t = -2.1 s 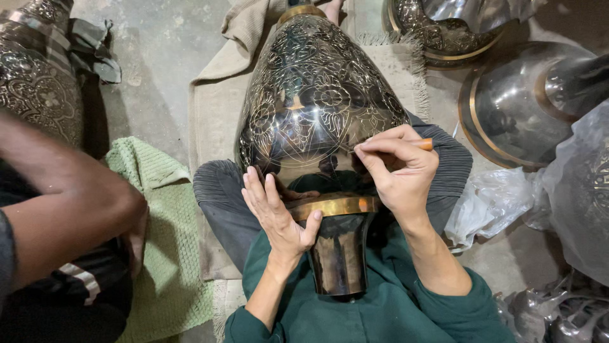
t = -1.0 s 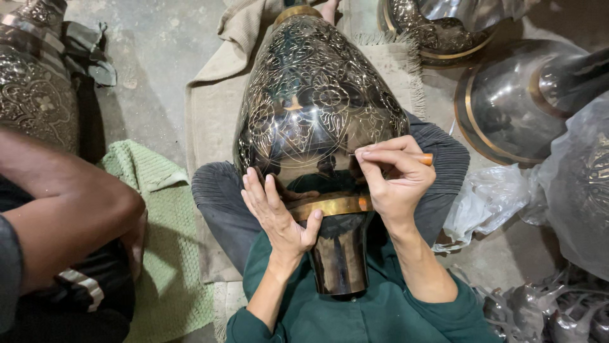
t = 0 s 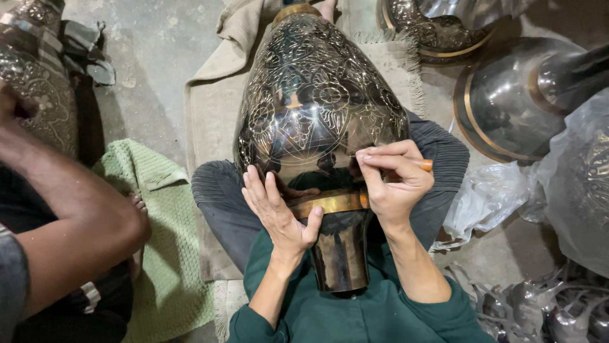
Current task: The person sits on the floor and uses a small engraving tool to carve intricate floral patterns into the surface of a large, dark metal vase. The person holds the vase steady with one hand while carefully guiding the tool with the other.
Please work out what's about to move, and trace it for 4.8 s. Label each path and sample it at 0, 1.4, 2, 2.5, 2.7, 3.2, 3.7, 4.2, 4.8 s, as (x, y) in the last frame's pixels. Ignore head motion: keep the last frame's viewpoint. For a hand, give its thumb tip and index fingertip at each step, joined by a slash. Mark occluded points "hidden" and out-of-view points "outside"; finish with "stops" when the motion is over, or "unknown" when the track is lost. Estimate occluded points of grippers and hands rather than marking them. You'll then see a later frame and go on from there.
orange-handled engraving tool: (396, 162) (388, 182) (386, 187) (383, 192) (383, 192) (383, 146) (382, 149) stops
right hand: (358, 154)/(365, 157) (354, 165)/(361, 173) (350, 171)/(356, 180) (347, 178)/(351, 186) (347, 179)/(352, 185) (347, 147)/(353, 140) (344, 148)/(347, 147) (344, 149)/(348, 150) (344, 154)/(348, 157)

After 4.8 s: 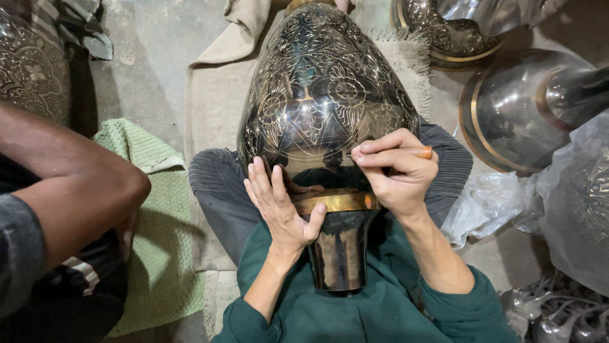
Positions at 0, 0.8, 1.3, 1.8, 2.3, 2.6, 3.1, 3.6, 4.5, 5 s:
orange-handled engraving tool: (394, 154) (394, 160) (395, 166) (395, 170) (396, 173) (395, 176) (410, 145) (407, 143) (405, 152) (404, 157)
right hand: (355, 153)/(360, 156) (356, 160)/(361, 164) (360, 164)/(364, 171) (362, 171)/(365, 176) (366, 175)/(364, 180) (367, 180)/(366, 186) (374, 145)/(382, 134) (369, 145)/(372, 142) (368, 147)/(373, 150) (368, 150)/(373, 152)

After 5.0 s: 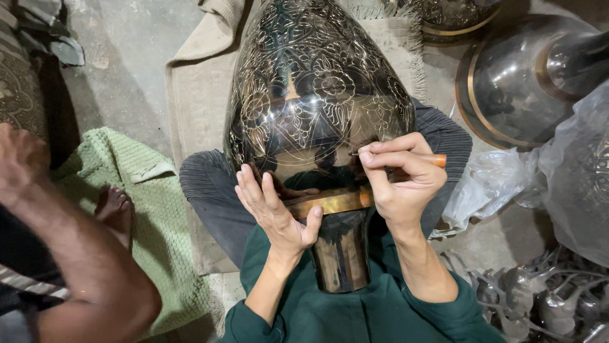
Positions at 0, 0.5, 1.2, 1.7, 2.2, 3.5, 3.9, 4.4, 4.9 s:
orange-handled engraving tool: (402, 158) (401, 163) (398, 176) (396, 180) (394, 186) (377, 158) stops
right hand: (362, 152)/(368, 154) (363, 156)/(368, 163) (361, 169)/(365, 178) (360, 170)/(365, 179) (359, 173)/(362, 185) (342, 155)/(346, 154) (344, 153)/(345, 154) (342, 155)/(344, 159) (343, 160)/(344, 164)

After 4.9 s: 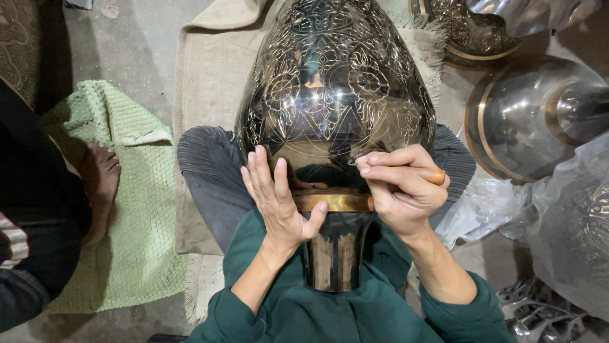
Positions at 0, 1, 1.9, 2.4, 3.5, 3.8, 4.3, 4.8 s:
large dark engraved metal vase: (335, 122) hidden (341, 127) (343, 125) (341, 121) (342, 122) (345, 124) (351, 128)
orange-handled engraving tool: (400, 171) (400, 171) (392, 200) (392, 200) (382, 199) (378, 200) (375, 191) (442, 179)
right hand: (363, 163)/(366, 168) (362, 171)/(363, 175) (360, 177)/(366, 181) (359, 173)/(365, 179) (350, 174)/(352, 180) (347, 175)/(349, 182) (342, 172)/(346, 177) (405, 174)/(413, 175)

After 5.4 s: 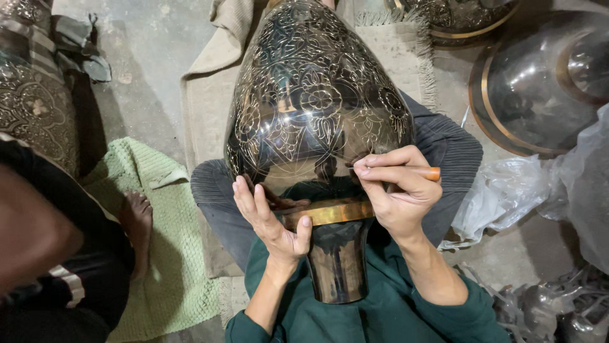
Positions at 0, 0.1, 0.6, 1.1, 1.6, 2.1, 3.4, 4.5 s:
orange-handled engraving tool: (398, 171) (398, 172) (397, 175) (394, 181) (392, 188) (387, 196) (387, 125) (378, 126)
right hand: (356, 167)/(364, 170) (356, 167)/(364, 170) (356, 170)/(362, 173) (355, 173)/(361, 180) (354, 174)/(360, 183) (347, 183)/(353, 193) (365, 156)/(365, 154) (383, 153)/(376, 157)

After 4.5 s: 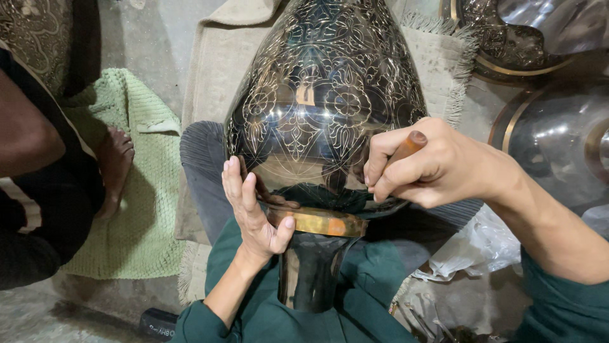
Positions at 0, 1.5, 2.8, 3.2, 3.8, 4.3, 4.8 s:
large dark engraved metal vase: (324, 133) (332, 146) (341, 142) (332, 148) (324, 152) (337, 141) (337, 140)
orange-handled engraving tool: (396, 160) (426, 230) (462, 237) (433, 237) (385, 216) (374, 207) (369, 210)
left hand: (292, 216)/(249, 171) (240, 118)/(267, 113) (226, 137)/(249, 116) (231, 177)/(230, 145) (252, 209)/(225, 146) (255, 204)/(233, 146) (253, 203)/(234, 145)
right hand: (391, 190)/(382, 195) (426, 201)/(426, 185) (449, 213)/(465, 192) (400, 222)/(442, 194) (352, 201)/(364, 189) (333, 185)/(335, 184) (332, 182)/(334, 185)

